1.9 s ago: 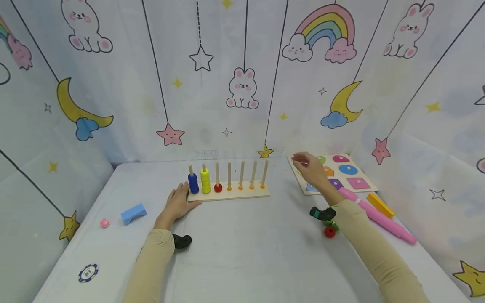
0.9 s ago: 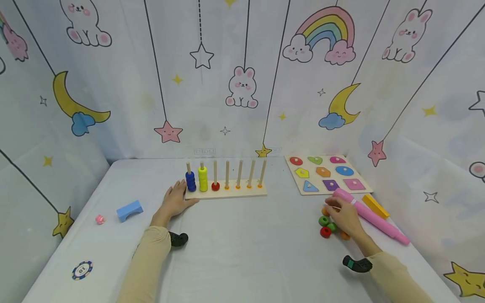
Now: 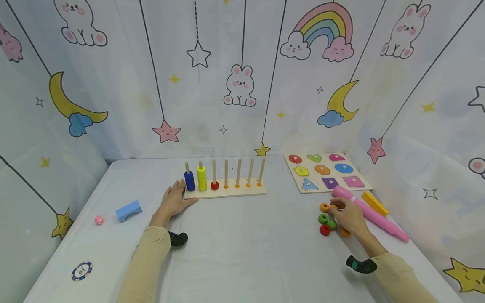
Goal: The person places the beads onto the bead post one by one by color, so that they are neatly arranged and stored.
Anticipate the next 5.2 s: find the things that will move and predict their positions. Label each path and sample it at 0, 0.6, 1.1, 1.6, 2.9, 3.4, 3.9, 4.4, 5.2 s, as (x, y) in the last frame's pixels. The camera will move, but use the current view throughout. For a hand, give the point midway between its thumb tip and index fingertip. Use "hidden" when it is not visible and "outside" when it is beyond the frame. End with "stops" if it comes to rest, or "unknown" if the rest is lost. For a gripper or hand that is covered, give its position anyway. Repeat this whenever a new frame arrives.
red wooden bead: (324, 230) (324, 230) (324, 230) (324, 230) (323, 229) (323, 223) (303, 185) (258, 161) (215, 158)
orange wooden bead: (333, 208) (314, 187) (331, 191) (334, 202) (335, 208) stops
right hand: (333, 205) (314, 185) (331, 188) (333, 198) (323, 229) (323, 223) (305, 185) (259, 160) (213, 156)

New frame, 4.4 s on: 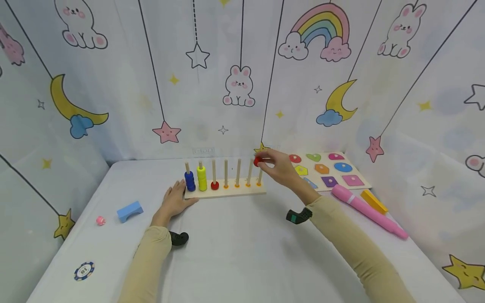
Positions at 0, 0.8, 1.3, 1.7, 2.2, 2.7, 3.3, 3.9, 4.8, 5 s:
red wooden bead: (258, 161) (214, 158) (213, 160) (215, 181) stops
orange wooden bead: hidden (346, 221) (346, 221) (346, 221) (346, 221) (346, 221) (346, 221) (344, 221) (316, 185) (301, 170)
right hand: (258, 160) (213, 156) (211, 157) (228, 150) (280, 154) (329, 190) (349, 213) (346, 220) (317, 184) (302, 169)

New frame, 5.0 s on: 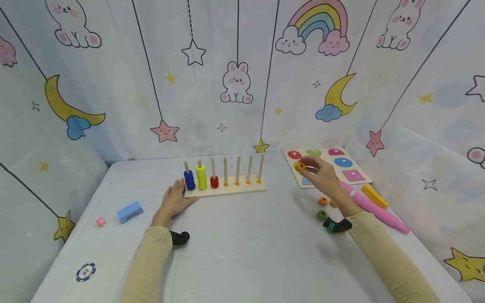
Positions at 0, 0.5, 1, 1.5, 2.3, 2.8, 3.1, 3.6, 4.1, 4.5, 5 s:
orange wooden bead: (300, 167) (262, 150) (232, 153) (226, 157) (226, 183) stops
orange wooden bead: (333, 204) (333, 204) (333, 204) (333, 204) (333, 204) (333, 204) (333, 204) (333, 204) (334, 204) (329, 193) (285, 163)
right hand: (302, 166) (263, 148) (232, 151) (226, 155) (269, 143) (308, 164) (331, 172) (332, 189) (331, 202) (327, 189) (284, 161)

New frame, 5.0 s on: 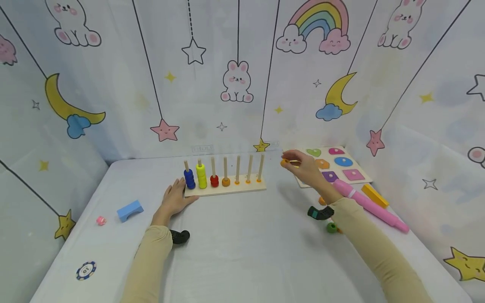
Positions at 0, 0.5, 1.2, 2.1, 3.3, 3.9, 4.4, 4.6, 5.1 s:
orange wooden bead: (285, 162) (243, 151) (225, 163) (226, 178) stops
orange wooden bead: (322, 200) (322, 200) (322, 200) (322, 200) (322, 200) (322, 200) (294, 169) (276, 158) (234, 155)
right hand: (284, 160) (241, 150) (224, 153) (270, 142) (322, 187) (319, 196) (292, 166) (276, 156) (231, 154)

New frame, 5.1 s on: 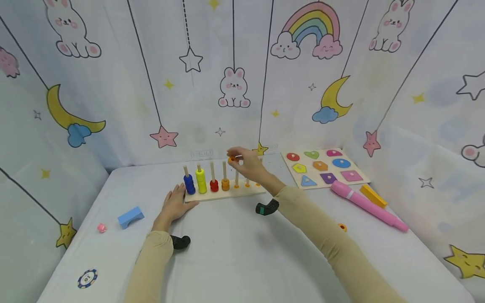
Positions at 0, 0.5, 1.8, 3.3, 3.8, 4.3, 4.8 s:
orange wooden bead: (232, 159) (224, 162) (225, 177) stops
orange wooden bead: (343, 227) (343, 227) (343, 227) (343, 227) (341, 222) (308, 193) (262, 166)
right hand: (229, 158) (222, 157) (286, 157) (339, 213) (341, 219) (309, 190) (263, 163)

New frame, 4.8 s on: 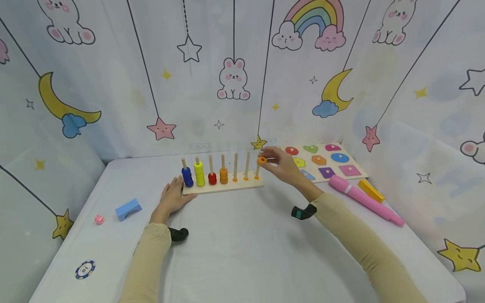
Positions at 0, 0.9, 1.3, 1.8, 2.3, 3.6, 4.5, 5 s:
orange wooden bead: (261, 161) (224, 152) (224, 155) (224, 166) stops
green wooden bead: (320, 208) (320, 208) (320, 208) hidden hidden (320, 212) (302, 188) (260, 159)
right hand: (262, 158) (223, 149) (223, 151) (243, 143) (285, 158) (323, 209) (302, 184) (261, 156)

